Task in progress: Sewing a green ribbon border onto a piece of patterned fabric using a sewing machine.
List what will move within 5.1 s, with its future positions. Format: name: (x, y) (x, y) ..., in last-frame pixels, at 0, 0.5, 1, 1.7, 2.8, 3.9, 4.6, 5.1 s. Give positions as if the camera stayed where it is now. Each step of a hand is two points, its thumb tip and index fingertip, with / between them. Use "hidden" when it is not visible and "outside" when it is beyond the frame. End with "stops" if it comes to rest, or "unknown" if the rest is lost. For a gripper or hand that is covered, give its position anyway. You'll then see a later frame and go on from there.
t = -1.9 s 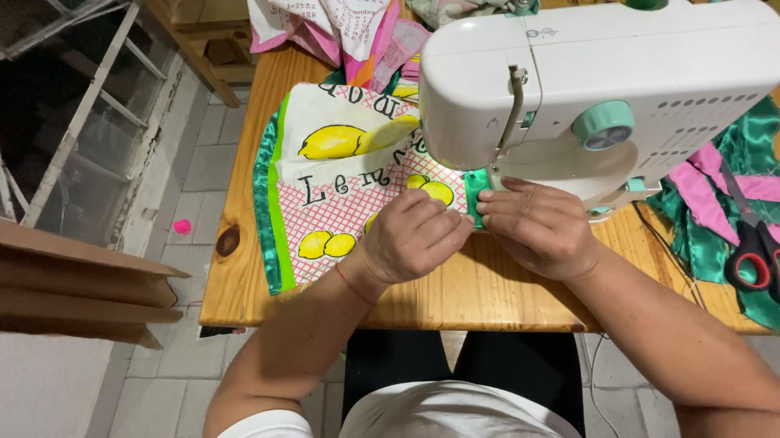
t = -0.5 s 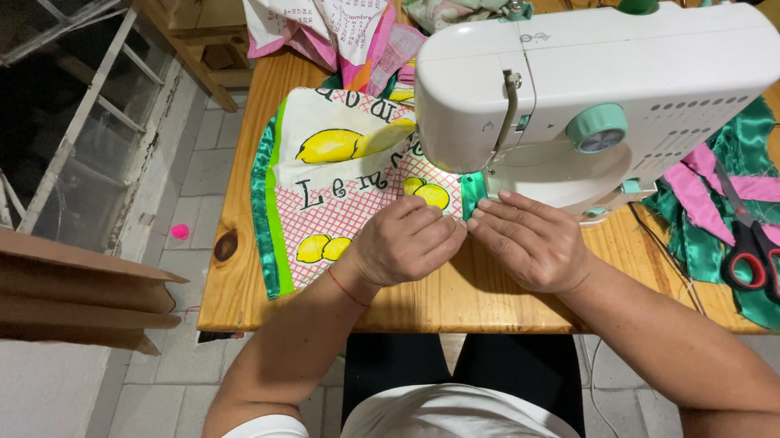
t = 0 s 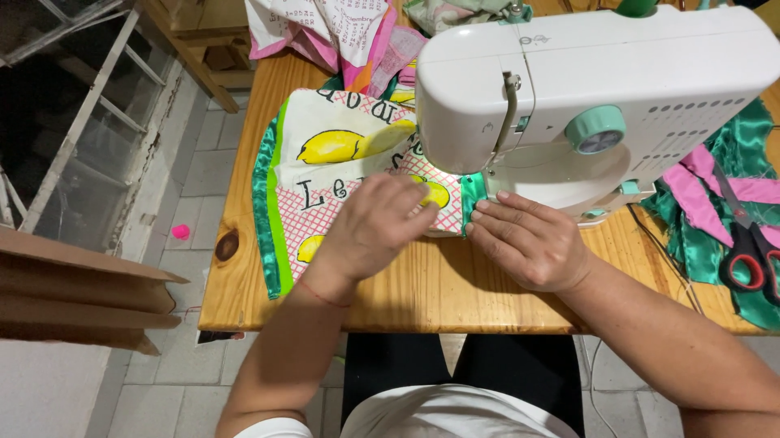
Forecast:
left hand: (433, 213)/(434, 207) (308, 179)/(328, 174) (430, 112)/(447, 103) (440, 123)/(447, 114) (441, 117)/(436, 122) (434, 113)/(428, 121) (452, 211)/(457, 201) (448, 211)/(455, 206)
right hand: (477, 239)/(466, 227) (476, 239)/(465, 228) (473, 236)/(467, 231) (466, 236)/(465, 232) (473, 226)/(467, 219) (472, 209)/(470, 204) (476, 215)/(468, 205) (477, 219)/(469, 206)

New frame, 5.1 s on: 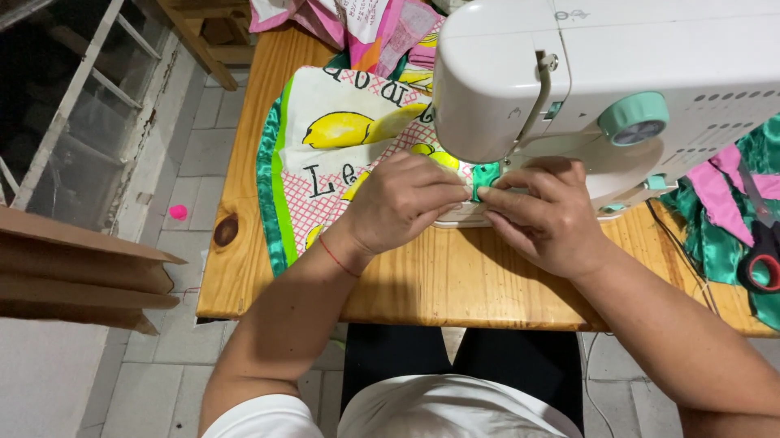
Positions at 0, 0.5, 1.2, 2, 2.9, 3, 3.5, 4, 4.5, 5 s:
left hand: (461, 202)/(468, 197) (474, 197)/(470, 197) (476, 197)/(469, 196) (475, 194)/(472, 196) (477, 196)/(476, 191) (477, 193)/(476, 190) (479, 191)/(473, 190) (476, 190)/(468, 194) (462, 196)/(462, 201) (467, 207)/(469, 204)
right hand: (490, 212)/(483, 197) (494, 204)/(487, 195) (496, 200)/(488, 197) stops

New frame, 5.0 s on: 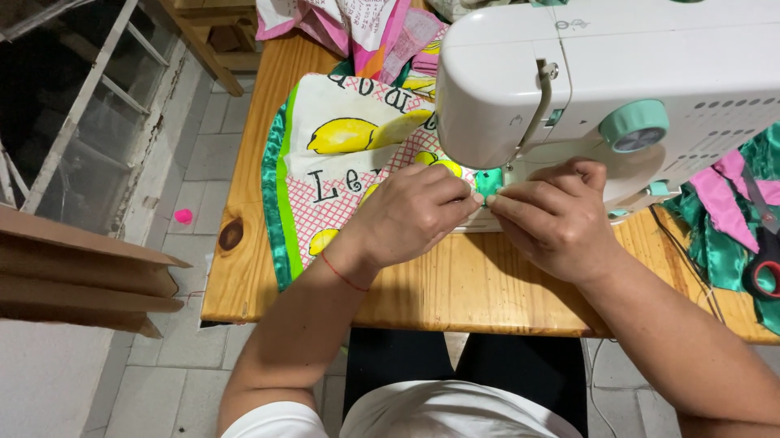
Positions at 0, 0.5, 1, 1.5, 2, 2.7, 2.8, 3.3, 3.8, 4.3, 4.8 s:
left hand: (469, 212)/(472, 209) (467, 220)/(474, 206) (466, 222)/(471, 203) (465, 221)/(473, 203) (465, 219)/(473, 198) (465, 219)/(475, 190) (465, 219)/(475, 189) (463, 222)/(470, 187) stops
right hand: (499, 203)/(493, 206) (499, 204)/(493, 205) (499, 206)/(491, 201) (494, 208)/(489, 198) (493, 208)/(490, 194) (489, 209)/(488, 188) (489, 209)/(488, 186) (487, 210)/(489, 184) stops

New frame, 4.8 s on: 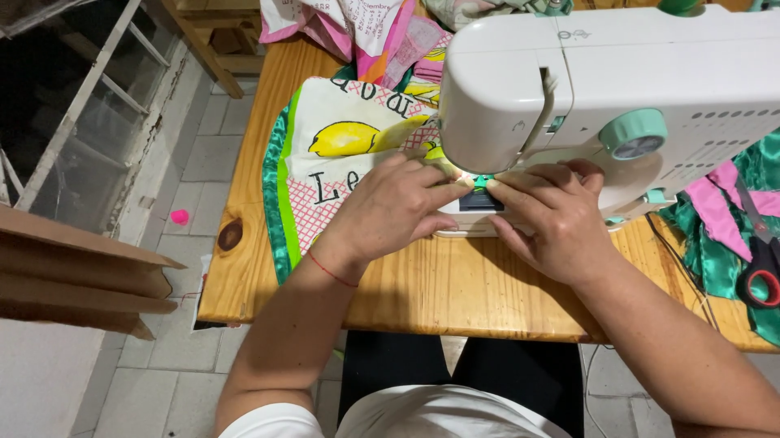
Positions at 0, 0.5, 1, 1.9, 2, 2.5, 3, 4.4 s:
right hand: (490, 214)/(487, 185) (488, 216)/(487, 184) (487, 222)/(493, 187) (486, 215)/(495, 181) (485, 217)/(496, 179) (482, 216)/(495, 177) (614, 226)/(637, 203) (641, 202)/(639, 208)

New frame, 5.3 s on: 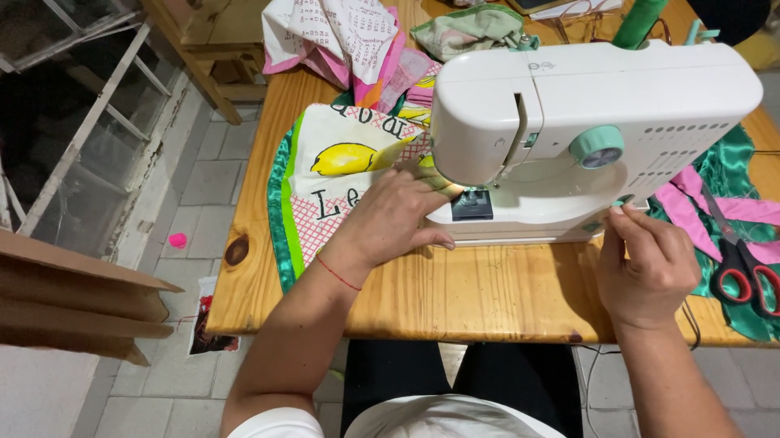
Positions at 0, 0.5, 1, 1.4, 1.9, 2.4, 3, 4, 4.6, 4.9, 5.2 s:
lemon-print fabric with green ribbon border: (351, 183) (351, 182) (352, 182) (346, 183) (346, 185) (341, 183) (339, 186) (338, 184) (350, 199) (324, 204) (324, 204)
left hand: (454, 247)/(446, 207) (452, 247)/(455, 199) (462, 245)/(449, 201) (418, 160)/(435, 155) (443, 147)/(454, 142) (441, 157)/(449, 155) (438, 160)/(442, 161) (445, 158)/(459, 132) (375, 151)/(376, 138) (344, 162)/(337, 155) (368, 181)/(358, 171)
right hand: (616, 207)/(616, 215) (629, 204)/(622, 210) (533, 180)/(527, 170) (523, 167)/(522, 165) (520, 147)/(521, 150) outside (721, 115)/(737, 87) (492, 250)/(490, 245) (456, 242)/(456, 234) (430, 200)/(416, 175) (439, 204)/(432, 198)

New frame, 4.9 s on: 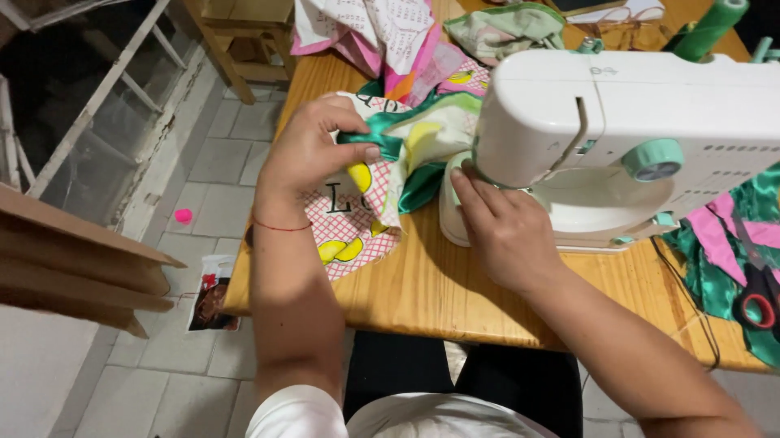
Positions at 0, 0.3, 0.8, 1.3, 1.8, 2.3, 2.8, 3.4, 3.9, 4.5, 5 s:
lemon-print fabric with green ribbon border: (356, 195) (359, 195) (345, 177) (371, 187) (335, 153) (394, 226) (408, 269) (398, 295) (411, 287) (388, 276) (391, 274)
green satin cloth piece: (420, 189) (420, 189) (420, 189) (420, 189) (420, 189) (420, 189) (420, 189) (420, 189) (420, 189) (390, 138) (441, 104)
left hand: (380, 154)/(374, 146) (406, 175)/(396, 164) (464, 112)/(452, 110) (411, 123)/(415, 106) (221, 82)/(232, 74) (394, 222)/(403, 214) (266, 132)/(280, 128) (494, 265)/(494, 243) (468, 251)/(474, 222) (368, 171)/(362, 141) (419, 111)/(417, 114)
right hand: (466, 200)/(456, 173) (474, 205)/(467, 198) (485, 193)/(487, 190) (453, 226)/(458, 235) (404, 172)/(404, 149) (481, 246)/(469, 242) (610, 324)/(598, 312) (488, 289)/(478, 292) (503, 280)/(488, 278) (484, 334)/(474, 316) (485, 323)/(474, 302)

